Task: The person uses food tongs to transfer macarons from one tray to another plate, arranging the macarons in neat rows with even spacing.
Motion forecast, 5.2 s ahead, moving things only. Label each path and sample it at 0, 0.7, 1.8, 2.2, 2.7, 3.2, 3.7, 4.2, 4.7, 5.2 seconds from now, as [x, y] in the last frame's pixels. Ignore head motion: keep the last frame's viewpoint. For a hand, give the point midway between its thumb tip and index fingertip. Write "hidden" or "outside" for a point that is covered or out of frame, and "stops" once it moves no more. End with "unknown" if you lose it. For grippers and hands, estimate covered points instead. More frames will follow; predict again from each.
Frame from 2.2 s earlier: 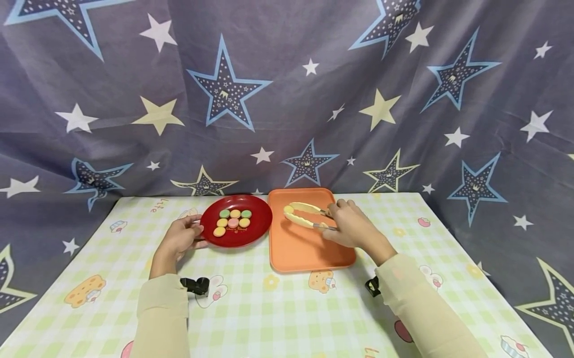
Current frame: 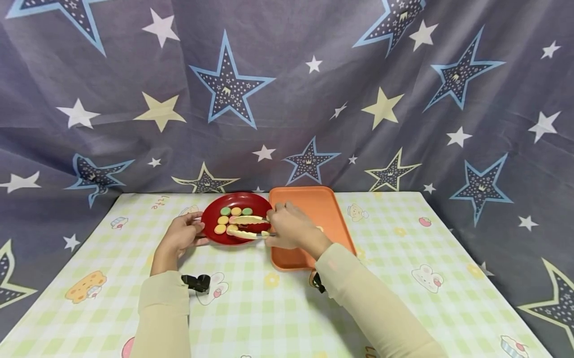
yellow food tongs: [255, 228] [262, 225] [301, 215] [309, 214] [315, 216] [314, 218] [312, 217] [312, 216] [309, 210] [296, 213]
pink macaron: [291, 212] [291, 212] [291, 212] [291, 212] [291, 212] [291, 212] [293, 210] [294, 209] [289, 205] [273, 207]
right hand: [265, 233] [272, 230] [306, 222] [312, 219] [320, 222] [318, 224] [316, 224] [317, 223] [313, 219] [302, 220]

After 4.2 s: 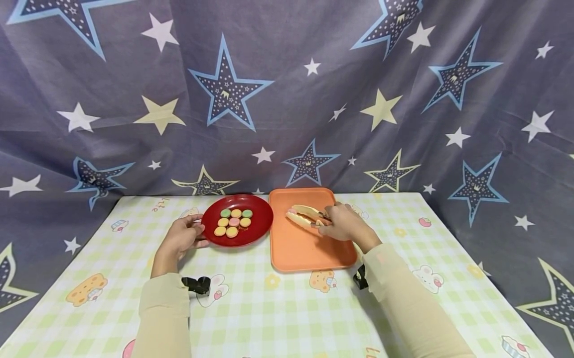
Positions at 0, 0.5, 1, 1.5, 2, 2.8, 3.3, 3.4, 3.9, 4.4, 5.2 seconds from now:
yellow food tongs: [311, 218] [309, 212] [295, 214] [276, 222] [265, 226] [262, 226] [263, 225] [264, 222] [274, 209] [302, 204] [358, 201]
pink macaron: [293, 211] [288, 207] [272, 209] [255, 219] [244, 226] [243, 228] stops
right hand: [317, 225] [313, 220] [301, 222] [284, 228] [272, 230] [268, 230] [270, 228] [272, 226] [279, 215] [304, 211] [361, 213]

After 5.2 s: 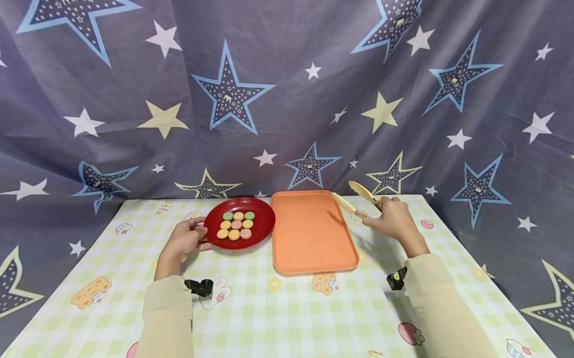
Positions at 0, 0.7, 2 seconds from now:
yellow food tongs: [360, 203] [380, 207] [381, 213]
right hand: [363, 215] [378, 213] [378, 219]

